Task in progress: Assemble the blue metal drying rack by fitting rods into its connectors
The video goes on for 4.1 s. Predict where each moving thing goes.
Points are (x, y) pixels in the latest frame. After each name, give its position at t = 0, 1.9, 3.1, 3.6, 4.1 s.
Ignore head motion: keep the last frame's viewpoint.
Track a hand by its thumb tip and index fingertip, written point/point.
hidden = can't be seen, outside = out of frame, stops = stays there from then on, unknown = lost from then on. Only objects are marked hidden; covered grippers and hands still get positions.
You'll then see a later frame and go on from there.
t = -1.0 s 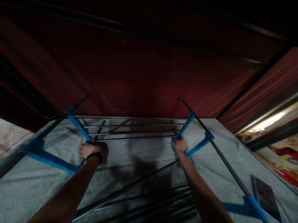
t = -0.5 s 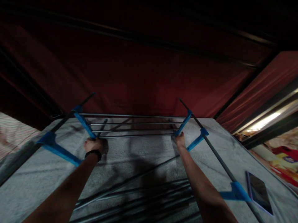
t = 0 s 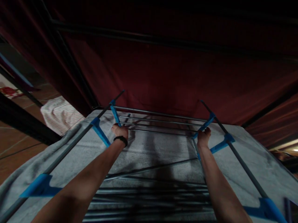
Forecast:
right hand: (199, 131)/(206, 127) (207, 120)/(205, 118) (205, 120)/(204, 118) unknown

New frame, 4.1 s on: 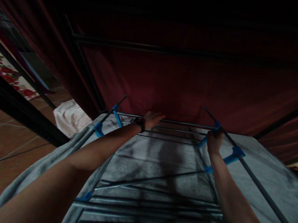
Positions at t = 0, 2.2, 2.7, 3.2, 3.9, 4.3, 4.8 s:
left hand: (160, 120)/(166, 117) (128, 105)/(128, 109) unknown
right hand: (210, 132)/(213, 128) (157, 131)/(153, 126) (155, 130)/(152, 127) (155, 129)/(151, 126) (153, 128)/(151, 124) (153, 128)/(152, 125) (149, 128)/(151, 125)

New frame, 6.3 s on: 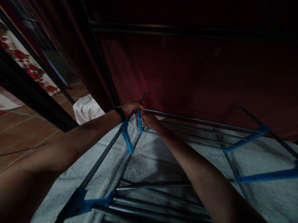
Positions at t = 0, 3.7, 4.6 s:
metal drying rack with blue connectors: (186, 128) (179, 130) (180, 130)
right hand: (140, 120)/(140, 119) (226, 155)/(227, 149) (224, 155)/(222, 149)

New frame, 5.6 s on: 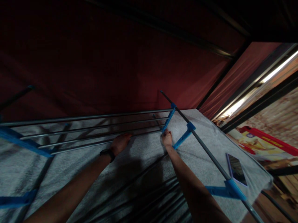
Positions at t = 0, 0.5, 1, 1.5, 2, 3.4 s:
metal drying rack with blue connectors: (121, 129) (122, 129) (121, 129) (120, 129) (114, 140) (127, 133)
left hand: (129, 140)/(133, 137) (129, 139)/(133, 137) (129, 139)/(132, 137) (133, 144)/(137, 136) unknown
right hand: (165, 136)/(163, 132) (164, 137)/(163, 132) (164, 137)/(163, 131) (161, 140)/(165, 131) (154, 129)/(152, 133) (207, 154)/(202, 152)

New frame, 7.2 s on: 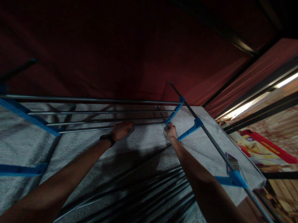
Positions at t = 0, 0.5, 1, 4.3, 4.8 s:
metal drying rack with blue connectors: (122, 119) (118, 121) (120, 120) (124, 125) (124, 125)
grey metal rod: (133, 170) (133, 170) (133, 170) (130, 147) (132, 148)

